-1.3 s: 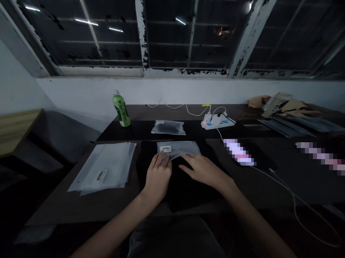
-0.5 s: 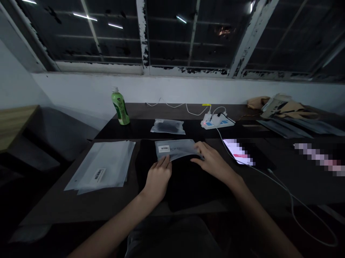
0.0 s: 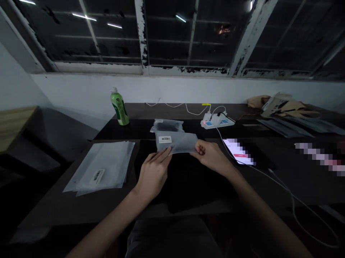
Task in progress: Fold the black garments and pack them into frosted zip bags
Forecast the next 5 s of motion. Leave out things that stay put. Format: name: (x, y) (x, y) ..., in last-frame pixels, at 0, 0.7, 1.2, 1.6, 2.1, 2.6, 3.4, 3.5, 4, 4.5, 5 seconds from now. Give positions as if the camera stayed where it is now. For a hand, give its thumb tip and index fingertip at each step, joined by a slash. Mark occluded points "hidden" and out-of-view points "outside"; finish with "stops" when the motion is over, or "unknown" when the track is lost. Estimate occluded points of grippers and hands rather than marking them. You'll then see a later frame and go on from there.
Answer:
frosted zip bag with black garment: (177, 142) (177, 150) (179, 150) (175, 152) (176, 155) (177, 159) (173, 158) (173, 158) (174, 158) (182, 159) (171, 157)
left hand: (163, 163)/(174, 155) (167, 179)/(175, 166) (161, 169)/(176, 165) (164, 171)/(179, 156) (172, 171)/(178, 159) (165, 162)/(172, 159) (195, 176)/(196, 174) (195, 176)/(195, 175) (192, 175)/(193, 173) (155, 170)/(159, 168) (147, 173)/(145, 162)
right hand: (193, 153)/(198, 154) (208, 181)/(190, 164) (202, 167)/(189, 161) (206, 169)/(195, 165) (193, 167)/(189, 165) (191, 172)/(190, 163) (202, 174)/(197, 176) (202, 174)/(197, 178) (203, 174)/(201, 179) (214, 169)/(211, 171) (198, 165)/(184, 155)

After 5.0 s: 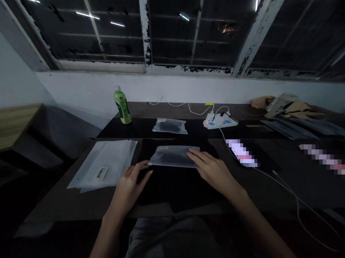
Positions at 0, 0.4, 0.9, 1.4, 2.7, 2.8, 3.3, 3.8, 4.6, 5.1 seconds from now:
frosted zip bag with black garment: (174, 156) (167, 123) stops
black garment: hidden (184, 173) (184, 173) (183, 172) (187, 187) (187, 188) (186, 186) (182, 183) (168, 186) (172, 177)
left hand: (150, 172)/(148, 161) (147, 169)/(150, 165) (151, 152)/(153, 149) (147, 141)/(148, 142) (175, 188)/(178, 177) (186, 192)/(186, 174) (181, 209)/(173, 169) (163, 193)/(161, 172) (152, 188)/(153, 177) (146, 180)/(147, 173)
right hand: (201, 165)/(187, 154) (181, 125)/(177, 129) (192, 143)/(189, 142) (200, 140)/(198, 141) (203, 178)/(196, 172) (190, 181)/(183, 168) (213, 170)/(209, 159) (213, 164)/(215, 162) (185, 183)/(193, 182) (202, 152)/(204, 153)

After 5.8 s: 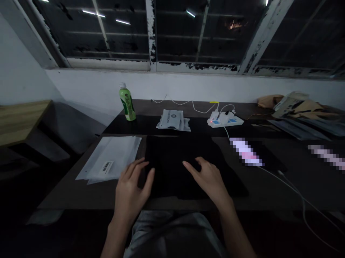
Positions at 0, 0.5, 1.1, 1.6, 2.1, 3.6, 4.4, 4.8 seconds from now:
frosted zip bag: (110, 158) (110, 155) (158, 136) (186, 147) (178, 140) (179, 142) (177, 143) (179, 146)
black garment: (172, 176) (183, 177) (200, 183) (196, 183) (183, 159) (183, 151) (180, 151) hidden
left hand: (149, 171)/(147, 164) (130, 163)/(128, 166) (146, 148)/(147, 146) (173, 161)/(184, 153) (170, 158)/(186, 147) (164, 164)/(175, 158) (163, 156)/(175, 153) (178, 169)/(183, 148)
right hand: (187, 162)/(193, 160) (189, 160)/(190, 157) (204, 176)/(205, 177) (204, 173)/(197, 173) (191, 154)/(183, 152) (197, 146)/(192, 145) (206, 157)/(188, 149) (194, 167)/(187, 157)

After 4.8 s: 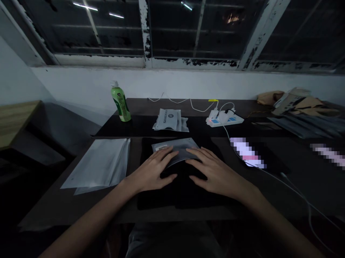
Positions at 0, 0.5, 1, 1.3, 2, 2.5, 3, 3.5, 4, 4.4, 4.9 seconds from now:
frosted zip bag: (176, 150) (175, 153) (177, 155) (176, 155) (170, 156) (172, 160) (184, 160) (179, 150) (185, 117) (191, 118) (191, 118)
black garment: hidden hidden (188, 189) (188, 189) (188, 189) (188, 189) (188, 189) (188, 189) (188, 189) (188, 189) (187, 176)
left hand: (175, 176)/(180, 153) (163, 161)/(171, 161) (152, 175)/(151, 158) (174, 187)/(176, 175) (188, 178)/(193, 177) (186, 178)/(188, 179) (152, 171)/(154, 175) (150, 174)/(147, 162) (149, 175)/(151, 171) (146, 143)/(149, 140) (148, 143)/(152, 139)
right hand: (193, 174)/(185, 163) (192, 158)/(186, 161) (207, 169)/(204, 164) (207, 169)/(200, 164) (198, 177)/(190, 178) (206, 175)/(198, 178) (221, 167)/(218, 168) (204, 156)/(193, 145) (195, 122)/(195, 115) (205, 140)/(200, 138) (212, 135)/(209, 136)

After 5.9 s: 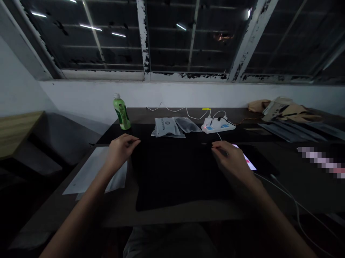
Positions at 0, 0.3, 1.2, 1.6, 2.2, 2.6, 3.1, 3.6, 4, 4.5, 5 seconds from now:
frosted zip bag: (94, 168) (94, 168) (94, 168) (94, 168) (94, 168) (94, 168) (94, 168) (99, 168) (99, 169) (103, 165) (166, 156)
black garment: (180, 176) (181, 180) (181, 183) (177, 185) (162, 187) (161, 187) (159, 182) (162, 185) (160, 185) (168, 189) (175, 200)
left hand: (141, 140)/(139, 142) (129, 186)/(132, 186) (171, 206)/(163, 169) (147, 182)/(144, 167) (140, 181)/(143, 176) (146, 185)/(149, 180) (137, 181)/(141, 178) (117, 177)/(112, 176) (112, 176)/(114, 177) (108, 171)/(108, 170) (151, 160)/(159, 156)
right hand: (214, 149)/(212, 148) (234, 194)/(230, 193) (216, 177)/(209, 166) (217, 167)/(217, 166) (182, 164)/(178, 156) (183, 184)/(190, 187) (185, 161)/(182, 159) (183, 176)/(189, 180) (178, 177)/(184, 176) (180, 179)/(181, 178) (184, 189)/(180, 184)

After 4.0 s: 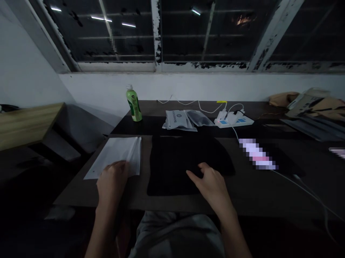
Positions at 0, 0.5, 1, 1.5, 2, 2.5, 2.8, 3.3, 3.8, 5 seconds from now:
frosted zip bag: (115, 156) (119, 152) (180, 146) (187, 150) (180, 149) (180, 150) (181, 150) (179, 149) (180, 155) (183, 161)
black garment: (175, 174) (184, 178) (190, 189) (183, 184) (183, 161) hidden hidden hidden hidden hidden
left hand: (126, 164)/(128, 165) (123, 159)/(122, 158) (164, 151)/(171, 147) (168, 171)/(187, 155) (161, 176)/(182, 158) (162, 176)/(177, 166) (161, 178)/(178, 164) (168, 178)/(180, 160) (163, 173)/(176, 168) (169, 180)/(169, 166)
right hand: (190, 169)/(195, 168) (193, 170)/(193, 170) (197, 180)/(193, 175) (195, 168)/(184, 167) (188, 158)/(185, 158) (197, 164)/(193, 160) (199, 158)/(201, 153) (208, 169)/(196, 162) (203, 162)/(196, 163) (215, 175)/(208, 169)

